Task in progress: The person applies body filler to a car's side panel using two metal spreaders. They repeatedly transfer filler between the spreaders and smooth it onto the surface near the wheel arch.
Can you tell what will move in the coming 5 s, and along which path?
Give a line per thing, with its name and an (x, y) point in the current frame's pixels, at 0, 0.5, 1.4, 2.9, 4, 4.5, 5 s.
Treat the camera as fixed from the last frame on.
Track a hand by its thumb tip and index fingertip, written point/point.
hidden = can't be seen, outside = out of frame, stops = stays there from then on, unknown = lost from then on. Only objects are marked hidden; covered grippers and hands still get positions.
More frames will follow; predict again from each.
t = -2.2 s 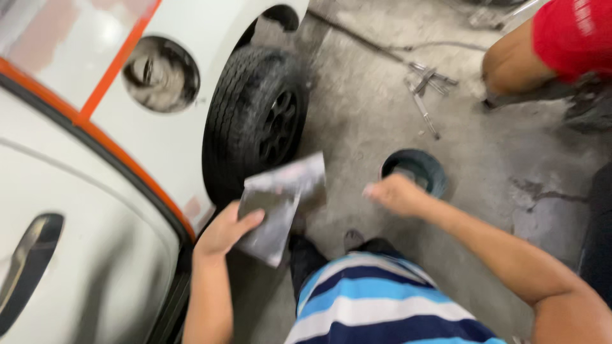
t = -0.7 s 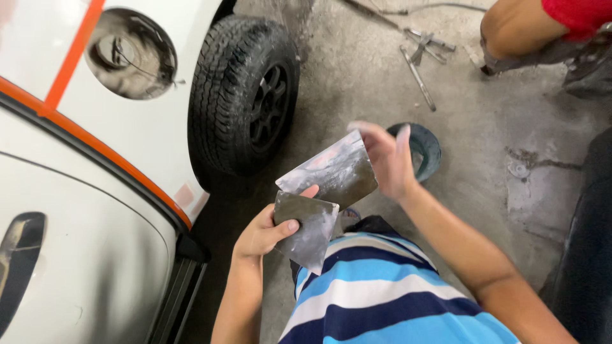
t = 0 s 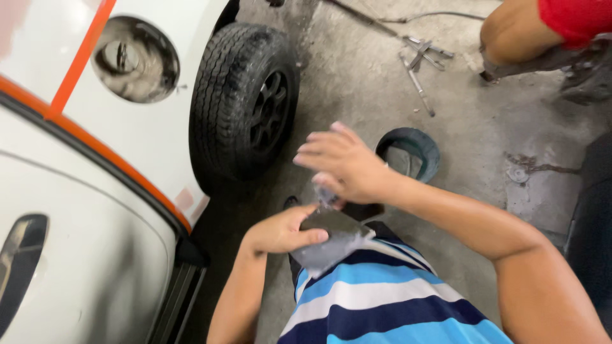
smaller metal spreader: (331, 243) (326, 242) (265, 230) (263, 148) (320, 177) (302, 168) (339, 206)
wider metal spreader: (337, 199) (351, 203) (301, 198) (247, 107) (299, 137) (283, 130) (343, 155)
left hand: (324, 239)/(338, 206) (324, 239)/(337, 208) (261, 223)/(277, 208) (246, 144)/(251, 132) (303, 177)/(293, 154) (280, 164)/(282, 151) (331, 196)/(334, 170)
right hand: (323, 181)/(304, 161) (309, 162)/(308, 158) (361, 212)/(374, 209) (327, 223)/(346, 223) (347, 146)/(335, 144) (339, 195)/(345, 208) (340, 187)/(335, 179)

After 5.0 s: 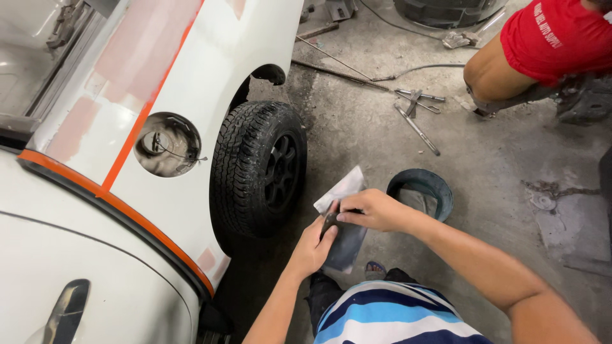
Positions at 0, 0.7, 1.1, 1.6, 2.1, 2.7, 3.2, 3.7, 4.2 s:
smaller metal spreader: (344, 239) (312, 212) (279, 213) (286, 231) (279, 229) (226, 235) (221, 220) (222, 218) (225, 216)
wider metal spreader: (342, 191) (297, 174) (249, 190) (266, 203) (324, 155) (154, 124) (144, 114) (140, 113) (138, 129)
left hand: (335, 230)/(336, 205) (293, 208)/(290, 190) (256, 221)/(263, 210) (265, 232)/(274, 223) (260, 230)/(266, 218) (206, 234)/(219, 228) (203, 216)/(216, 213) (207, 215)/(219, 213) (208, 209)/(221, 207)
right hand: (341, 220)/(337, 214) (321, 191)/(334, 203) (325, 254)/(322, 251) (351, 199)/(350, 200) (326, 156)/(320, 151) (168, 142)/(144, 116) (159, 134)/(130, 104) (160, 138)/(127, 107) (157, 142)/(119, 114)

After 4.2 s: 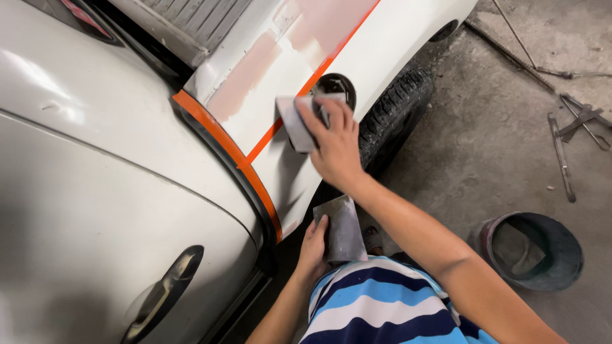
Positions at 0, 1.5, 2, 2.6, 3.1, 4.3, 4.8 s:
smaller metal spreader: (339, 230) (349, 226) (334, 228) (332, 203) (431, 206) (489, 95) (518, 59)
wider metal spreader: (308, 120) (277, 134) (246, 129) (339, 211) (504, 201) (555, 139) (578, 104)
left hand: (325, 216)/(336, 215) (337, 215)/(348, 217) (322, 218)/(334, 217) (329, 199)/(348, 197) (425, 189)/(435, 193) (483, 84)/(478, 91) (517, 50)/(515, 62)
right hand: (319, 140)/(298, 96) (279, 130)/(279, 116) (242, 127)/(242, 113) (378, 233)/(333, 217) (517, 188)/(515, 171) (561, 132)/(549, 132) (582, 97)/(572, 97)

